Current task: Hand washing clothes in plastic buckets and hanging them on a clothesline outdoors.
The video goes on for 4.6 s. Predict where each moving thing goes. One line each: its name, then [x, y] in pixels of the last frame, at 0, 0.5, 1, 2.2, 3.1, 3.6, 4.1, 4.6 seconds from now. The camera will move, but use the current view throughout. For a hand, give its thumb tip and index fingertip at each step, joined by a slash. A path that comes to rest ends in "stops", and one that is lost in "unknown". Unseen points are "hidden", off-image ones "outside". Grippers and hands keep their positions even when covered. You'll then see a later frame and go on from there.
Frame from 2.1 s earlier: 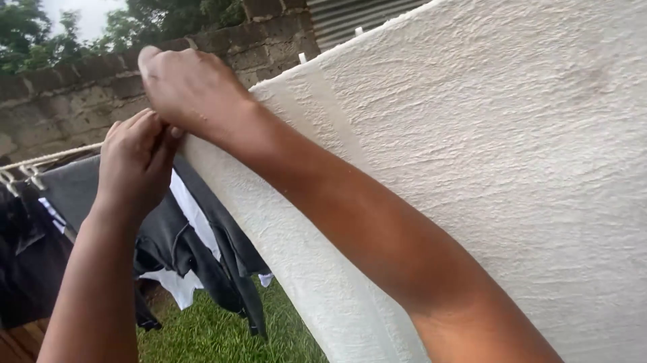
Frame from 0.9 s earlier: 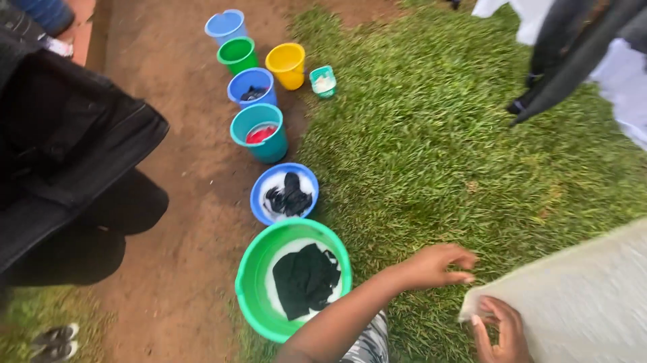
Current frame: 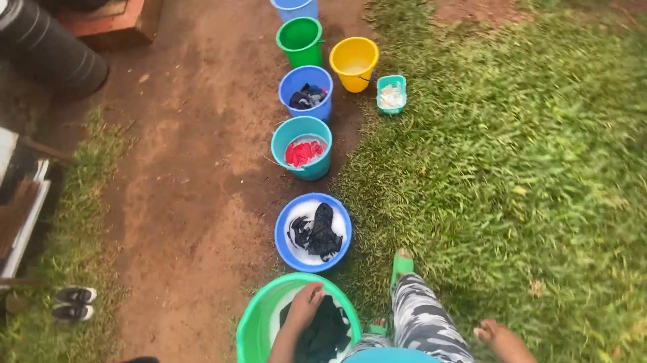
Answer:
orange, black and white patterned cloth: hidden hidden hidden [325, 115] [330, 122] [307, 86] [315, 68] [297, 78]
right hand: [472, 324]/[479, 316] [465, 192]/[469, 187] [387, 111]/[388, 100] [323, 112]/[322, 109] [318, 117]/[318, 118] [307, 75]/[304, 75] [318, 53]/[323, 64] [303, 83]/[303, 80]

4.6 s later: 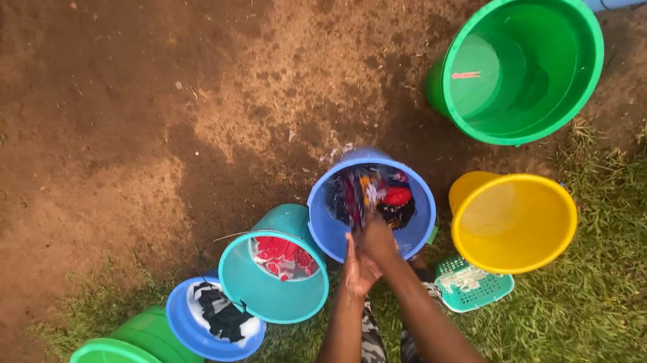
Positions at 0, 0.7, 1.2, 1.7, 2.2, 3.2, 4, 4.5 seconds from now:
orange, black and white patterned cloth: [366, 197] [372, 230] [376, 213] [385, 270] [386, 276] [346, 276] [476, 79] [476, 79]
left hand: [359, 233]/[368, 226] [368, 290]/[388, 282] [395, 255]/[383, 234] [387, 259]/[385, 248] [393, 288]/[393, 280] [404, 267]/[402, 260] [392, 235]/[382, 222] [367, 233]/[367, 228]
right hand: [357, 229]/[372, 205] [372, 244]/[369, 239] [369, 221]/[375, 212] [378, 241]/[379, 232] [370, 216]/[383, 199] [373, 242]/[378, 228] [396, 185]/[391, 182] [385, 207]/[385, 199]

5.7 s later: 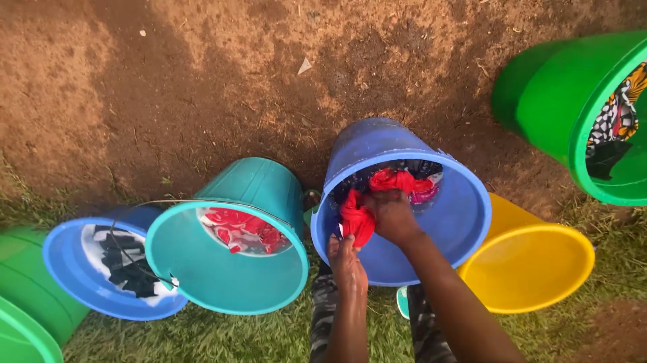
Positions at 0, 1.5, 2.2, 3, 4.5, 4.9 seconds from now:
red garment: [364, 207] [403, 190] [391, 209] [390, 201] outside outside
pink patterned garment: [425, 189] [425, 189] [425, 189] [425, 189] [421, 174] [403, 246]
left hand: [349, 235]/[342, 221] [345, 214]/[342, 207] [394, 238]/[414, 221] [421, 245]/[402, 222] [375, 226]/[368, 219] [390, 221]/[401, 218]
right hand: [375, 217]/[367, 199] [373, 165]/[377, 154] [446, 221]/[441, 214] [395, 211]/[401, 196] [416, 193]/[419, 178] [398, 238]/[406, 218]

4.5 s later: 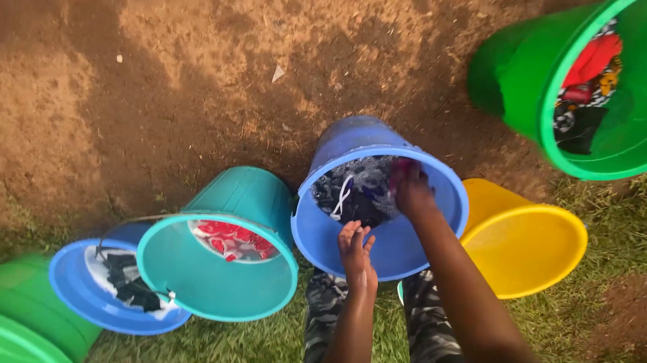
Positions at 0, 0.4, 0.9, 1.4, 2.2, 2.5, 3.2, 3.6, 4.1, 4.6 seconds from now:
pink patterned garment: [404, 173] [388, 247] [367, 243] [492, 219] [608, 67] stops
navy garment with white strings: [349, 202] [349, 202] [349, 202] [349, 202] [350, 194] [358, 195] [367, 234] [379, 225] [363, 232] [615, 158]
left hand: [355, 230]/[350, 224] [368, 224]/[381, 220] [360, 235]/[375, 234] [386, 226]/[401, 223] [338, 229]/[338, 224] [347, 229]/[348, 224] [348, 225]/[366, 218] [375, 233]/[374, 224] [353, 220]/[361, 220] [383, 217]/[397, 202]
right hand: [398, 193]/[399, 178] [374, 240]/[381, 220] [352, 227]/[361, 232] [511, 198]/[525, 223] [353, 183]/[368, 170] [361, 189]/[363, 176] [363, 244]/[372, 228] [380, 208]/[386, 185] [370, 227]/[371, 232] outside

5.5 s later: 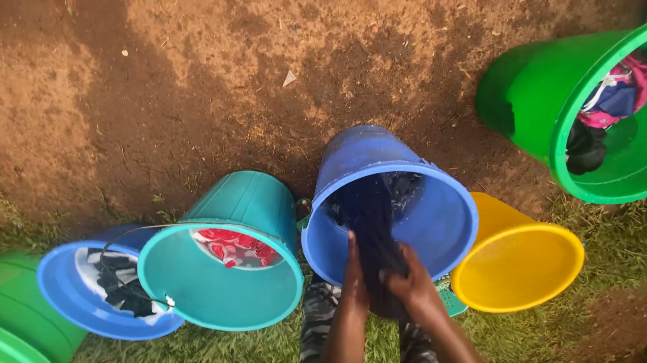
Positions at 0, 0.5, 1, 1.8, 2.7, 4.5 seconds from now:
large dark garment: [374, 242] [398, 257] [402, 297] [393, 281] [380, 305] outside
left hand: [349, 234]/[363, 231] [358, 292]/[395, 261] outside [399, 265]/[411, 259] [419, 335]/[403, 295] unknown
right hand: [385, 271]/[389, 242] [410, 311]/[424, 274] [418, 270]/[394, 264] [377, 307]/[396, 266] [382, 284]/[387, 268] outside

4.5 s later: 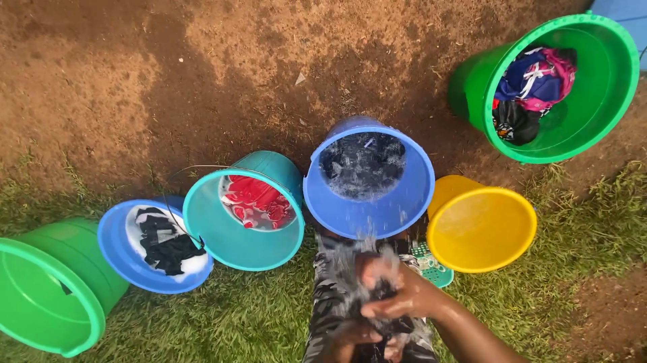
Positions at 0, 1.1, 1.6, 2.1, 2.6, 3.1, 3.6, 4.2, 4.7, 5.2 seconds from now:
large dark garment: [379, 313] [615, 146] [517, 95] stops
small gray garment: hidden hidden [384, 175] [359, 227] [368, 228] [385, 222] [346, 242] [505, 171] [530, 81] [530, 81]
dark garment with pale label: hidden hidden hidden hidden hidden [374, 165] [374, 165] [374, 165] [380, 180] [387, 173]
right hand: [375, 326]/[365, 295] outside [381, 189]/[375, 178] [353, 237]/[356, 229] [366, 191]/[365, 177] [390, 211]/[394, 191] [349, 212]/[354, 209] [509, 149]/[514, 151] [381, 194]/[391, 185] [385, 193]/[392, 189]

